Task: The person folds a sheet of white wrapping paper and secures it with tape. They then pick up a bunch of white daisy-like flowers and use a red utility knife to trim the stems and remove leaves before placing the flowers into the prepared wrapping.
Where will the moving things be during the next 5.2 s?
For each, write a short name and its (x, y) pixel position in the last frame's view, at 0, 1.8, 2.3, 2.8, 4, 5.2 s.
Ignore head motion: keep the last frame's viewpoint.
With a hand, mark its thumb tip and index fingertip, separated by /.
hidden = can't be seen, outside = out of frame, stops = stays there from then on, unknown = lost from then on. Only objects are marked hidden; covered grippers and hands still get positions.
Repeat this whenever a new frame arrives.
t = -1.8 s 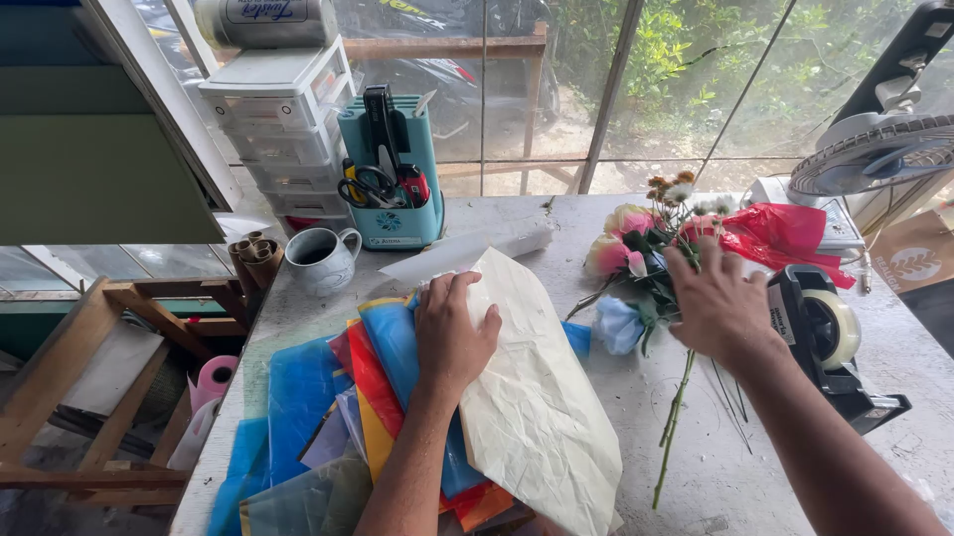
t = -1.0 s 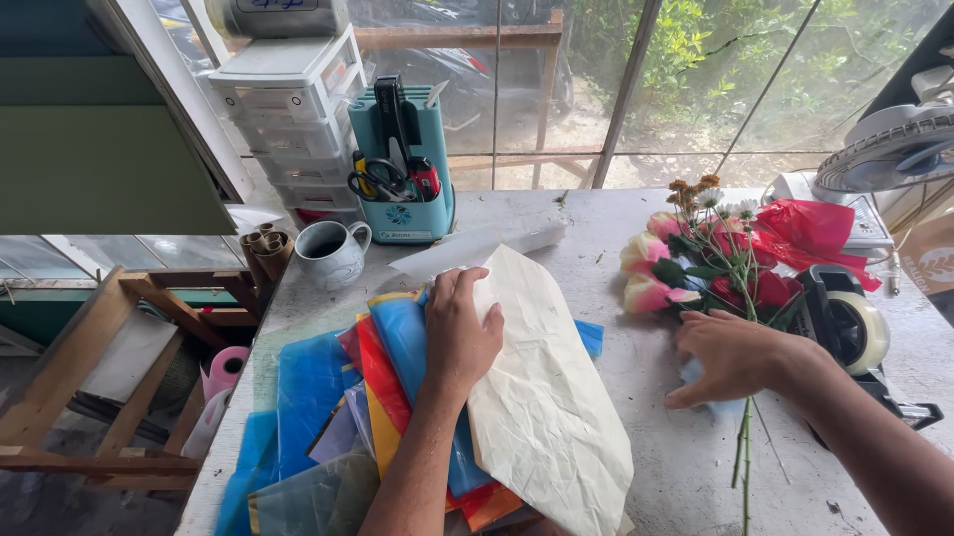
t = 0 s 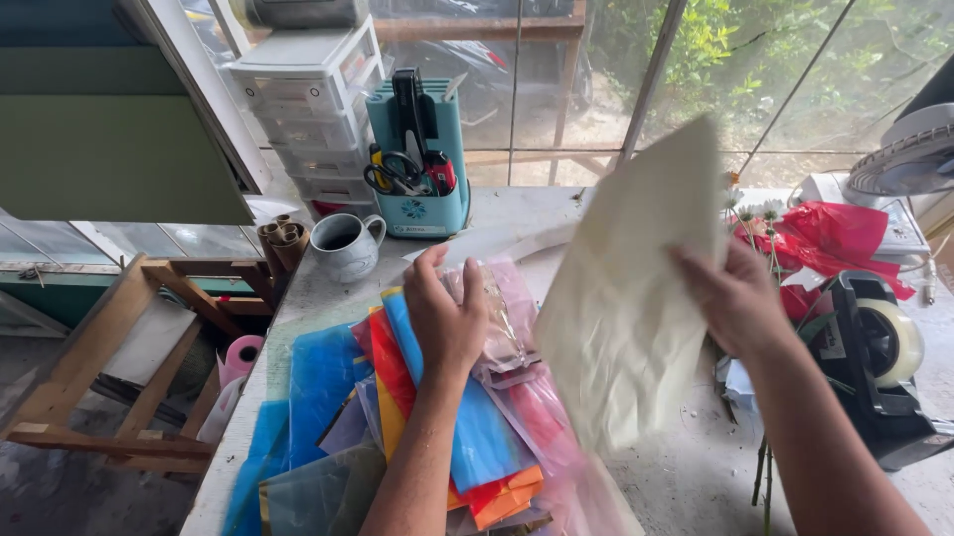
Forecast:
cream wrapping paper sheet: (634, 290) (682, 353) stops
white gold-trimmed wrapping paper: (507, 243) (507, 243) (507, 243) (507, 243) (570, 154) (662, 351)
pale pink folded wrapper: (504, 316) (816, 222) (891, 288) (938, 330) stops
stack of colored wrapping sheets: (391, 409) (391, 409) (391, 409) (411, 406) stops
left hand: (469, 265)/(446, 250) (518, 290)/(503, 293) (476, 269)/(465, 261) (476, 311)/(471, 286) (514, 295)/(496, 291) (586, 342)/(616, 286)
right hand: (679, 255)/(672, 245) (847, 205)/(804, 192) unknown

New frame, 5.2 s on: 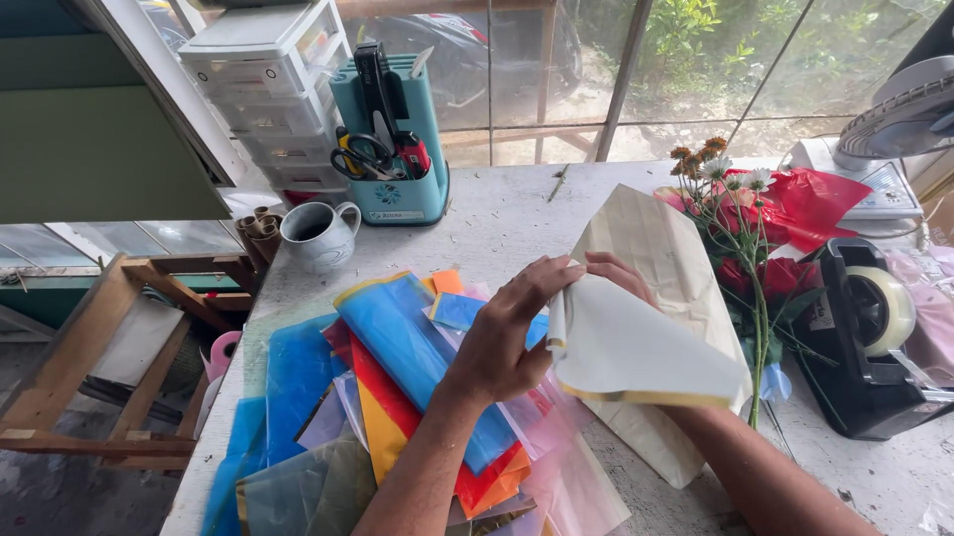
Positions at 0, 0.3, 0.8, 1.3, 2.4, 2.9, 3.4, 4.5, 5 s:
white gold-trimmed wrapping paper: (626, 342) (573, 279) (528, 231) (578, 256) (596, 262) (502, 215) (511, 211) (439, 211) (434, 211)
left hand: (557, 332)/(584, 272) (525, 290)/(535, 314) (524, 269)/(530, 289) (544, 288)/(543, 321) (548, 298)/(577, 322) (547, 287)/(509, 263) (568, 310)/(540, 271) (501, 269)/(484, 239) (467, 253)/(466, 230)
right hand: (575, 321)/(577, 293) (578, 333)/(588, 302) (563, 348)/(553, 295) (625, 286)/(610, 278) (618, 304)/(622, 311) (557, 347)/(566, 312) (567, 337)/(564, 329) (557, 350)/(550, 355) (592, 358)/(591, 343)

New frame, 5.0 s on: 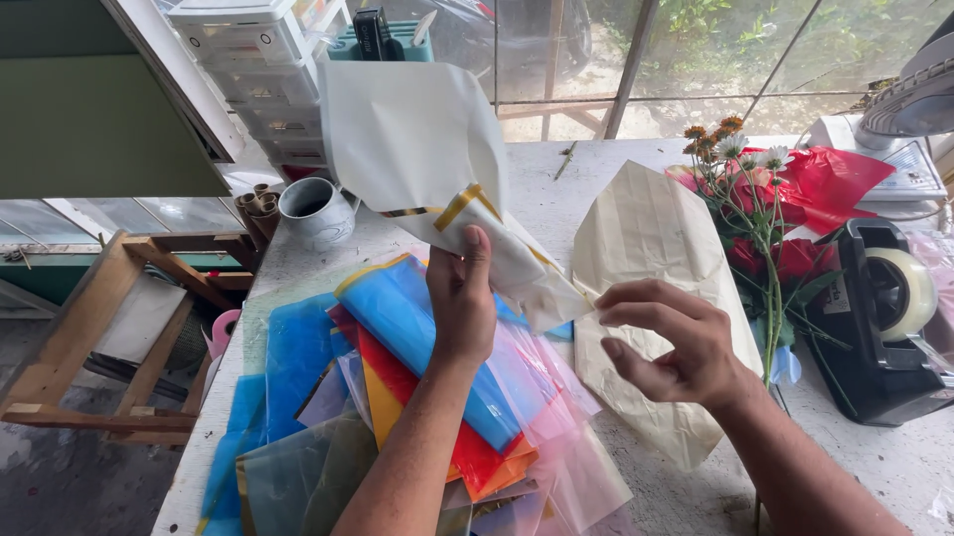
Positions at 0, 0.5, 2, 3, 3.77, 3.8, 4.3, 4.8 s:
white gold-trimmed wrapping paper: (440, 186) (438, 174) (554, 229) (528, 187) (556, 160) (549, 160) (547, 165) (604, 180)
left hand: (473, 231)/(473, 208) (483, 237)/(477, 208) (526, 241)/(572, 253) (555, 273)/(546, 234) (588, 295)/(551, 232) (584, 291)/(549, 232) (594, 285)/(544, 224) (610, 304)/(578, 240)
right hand: (603, 341)/(601, 325) (597, 353)/(619, 286) (580, 347)/(587, 288) (581, 340)/(630, 278) (635, 305)/(637, 276) (651, 298)/(635, 286) (599, 304)/(597, 298) (613, 288)/(662, 236)

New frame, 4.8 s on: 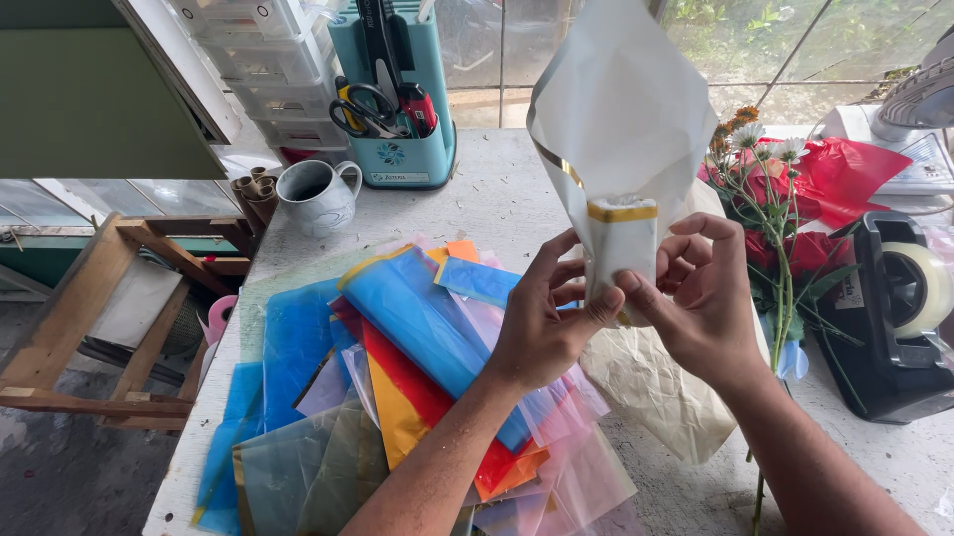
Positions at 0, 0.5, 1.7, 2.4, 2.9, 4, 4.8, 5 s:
white gold-trimmed wrapping paper: (619, 164) (639, 196) (672, 193) (672, 198) (649, 185) (608, 243) (712, 271) (729, 278)
left hand: (622, 294)/(588, 227) (635, 301)/(598, 229) (613, 291)/(594, 227) (642, 316)/(611, 231) (617, 310)/(588, 237) (521, 246)/(559, 227) (645, 369)/(623, 299) (641, 381)/(638, 303)
right hand: (624, 278)/(676, 224) (653, 247)/(604, 252) (626, 292)/(625, 288) (638, 299)/(634, 289) (631, 297)/(611, 285) (678, 255)/(634, 272) (799, 237)/(777, 274) (876, 215)/(825, 282)

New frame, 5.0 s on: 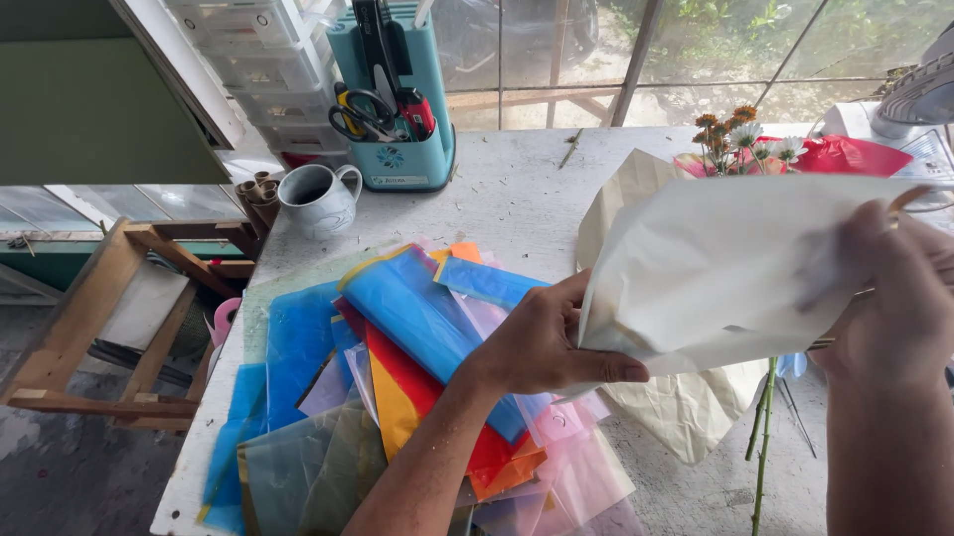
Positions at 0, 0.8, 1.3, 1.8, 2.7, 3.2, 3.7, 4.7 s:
white gold-trimmed wrapping paper: (723, 275) (637, 212) (535, 190) (575, 224) (592, 234) (583, 285) (577, 296) (577, 296)
bunch of white and orange daisies: (753, 152) (753, 152) (753, 152) (753, 152) (753, 152) (831, 206) (825, 151) (406, 289)
left hand: (636, 378)/(634, 301) (600, 316)/(624, 264) (580, 264)/(560, 233) (607, 291)/(568, 283) (610, 298)/(591, 292) (605, 310)/(562, 237) (623, 312)/(611, 285) (533, 244)/(542, 258)
right hand: (869, 212)/(820, 278) (612, 303)/(640, 263) (719, 281)/(756, 236) (711, 247)/(692, 219) (765, 273)/(801, 277) (837, 237)/(842, 211) (824, 240)/(826, 184) (505, 207)/(490, 158)

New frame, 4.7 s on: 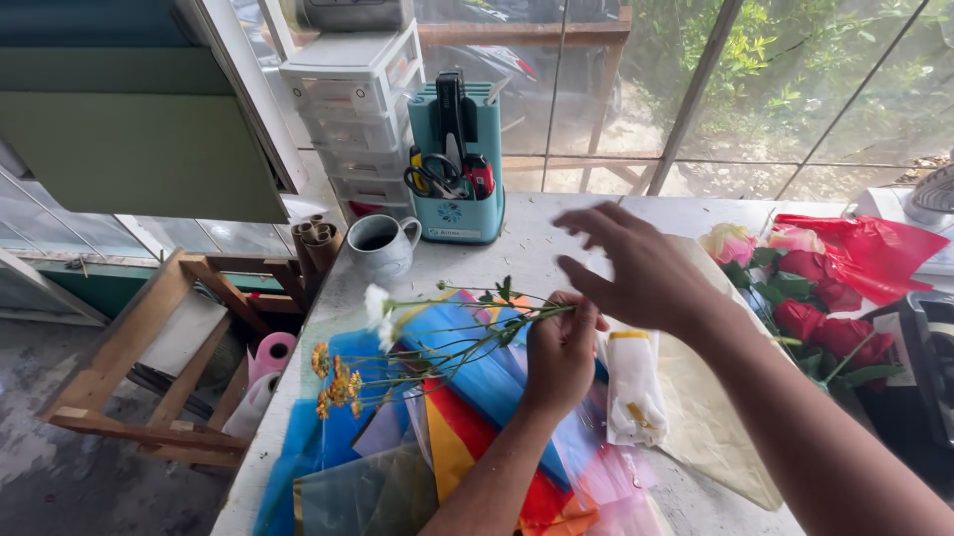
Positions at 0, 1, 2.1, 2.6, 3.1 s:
bunch of white and orange daisies: (470, 335) (489, 314) (597, 313) stops
red utility knife: (479, 176) (629, 125) (698, 291) (509, 449) (483, 404)
left hand: (587, 301)/(595, 315) (612, 307)/(615, 357) (429, 158)/(467, 197) (364, 183)/(412, 226) outside/(435, 516)
right hand: (569, 266)/(557, 222) (665, 115)/(680, 113) (708, 357)/(691, 337) outside/(465, 527) (455, 517)/(460, 482)

